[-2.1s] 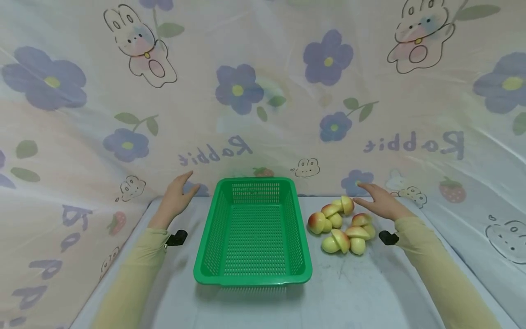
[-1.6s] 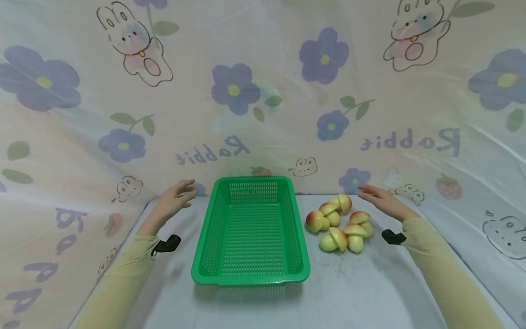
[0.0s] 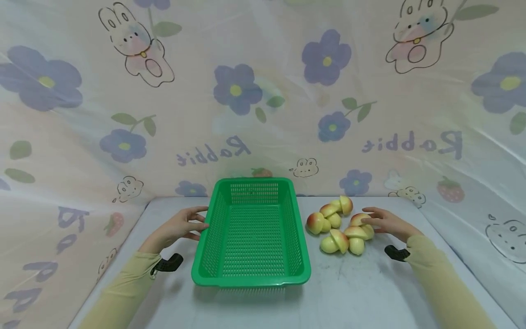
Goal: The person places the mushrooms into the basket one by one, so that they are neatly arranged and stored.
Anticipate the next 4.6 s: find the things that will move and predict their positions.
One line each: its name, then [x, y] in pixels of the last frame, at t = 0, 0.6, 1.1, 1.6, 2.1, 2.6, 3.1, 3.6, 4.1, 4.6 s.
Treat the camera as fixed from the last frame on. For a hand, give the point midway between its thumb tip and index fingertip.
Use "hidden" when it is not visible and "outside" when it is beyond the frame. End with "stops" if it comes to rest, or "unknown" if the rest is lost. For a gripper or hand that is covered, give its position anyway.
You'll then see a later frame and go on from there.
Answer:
yellow toy mushroom with reddish cap: [362, 224] [363, 225] [366, 224] [370, 217] [360, 207] [329, 193] [297, 192] [269, 196] [257, 199] [250, 208]
right hand: [366, 215] [363, 219] [367, 218] [372, 210] [363, 199] [330, 188] [297, 185] [271, 189] [256, 193] [251, 202]

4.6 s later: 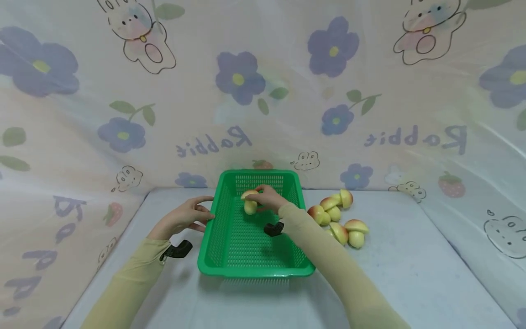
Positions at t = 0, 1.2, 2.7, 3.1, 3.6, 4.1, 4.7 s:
yellow toy mushroom with reddish cap: [251, 201] [239, 213] stops
right hand: [251, 194] [241, 206] [272, 175] [293, 170] [324, 174] [359, 187] [383, 205]

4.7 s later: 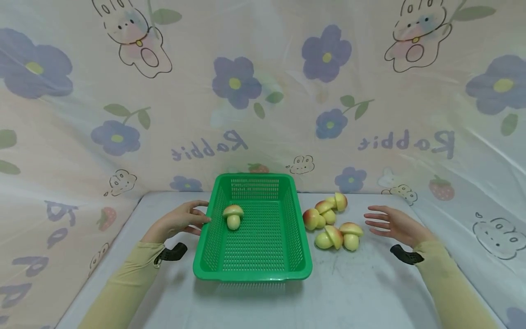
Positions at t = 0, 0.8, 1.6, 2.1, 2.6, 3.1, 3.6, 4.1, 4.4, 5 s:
yellow toy mushroom with reddish cap: [351, 236] [351, 236] [351, 236] [351, 235] [351, 236] [355, 237] [362, 234] [363, 221] [353, 214] [325, 203]
right hand: [376, 208] [366, 218] [356, 223] [352, 225] [352, 226] [356, 229] [365, 225] [365, 213] [355, 207] [327, 195]

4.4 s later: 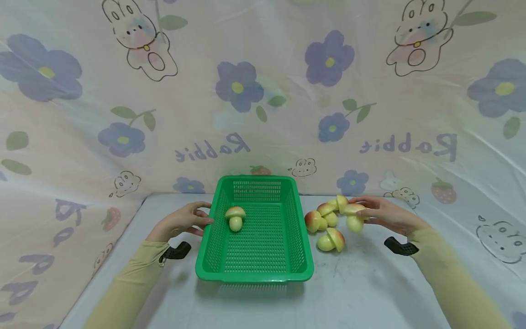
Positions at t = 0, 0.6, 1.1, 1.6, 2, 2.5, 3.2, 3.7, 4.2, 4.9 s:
yellow toy mushroom with reddish cap: [354, 217] [326, 204] [300, 200] [282, 203] [270, 205] [260, 207] [258, 213] [257, 215] stops
right hand: [357, 209] [329, 197] [301, 192] [281, 196] [268, 198] [259, 199] [256, 206] [256, 208] [256, 211] [254, 212]

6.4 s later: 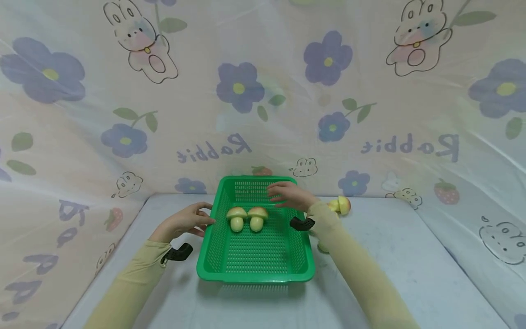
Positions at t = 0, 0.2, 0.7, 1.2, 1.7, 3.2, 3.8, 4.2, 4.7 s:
yellow toy mushroom with reddish cap: [322, 248] [322, 248] [322, 248] [322, 248] [322, 248] [322, 248] [322, 248] [327, 234] [326, 233]
right hand: [271, 190] [278, 188] [299, 181] [318, 190] [340, 207] [344, 230] [338, 233] stops

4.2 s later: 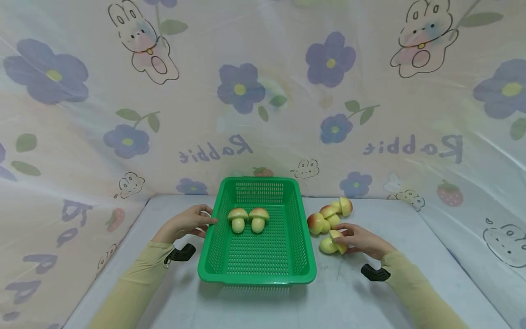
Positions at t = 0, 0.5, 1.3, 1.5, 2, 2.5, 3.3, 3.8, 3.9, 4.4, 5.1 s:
yellow toy mushroom with reddish cap: [334, 243] [334, 243] [344, 240] [346, 237] [341, 230] [328, 222] [290, 218] [279, 216] stops
right hand: [337, 236] [337, 237] [347, 234] [349, 231] [344, 225] [330, 217] [290, 212] [278, 212] stops

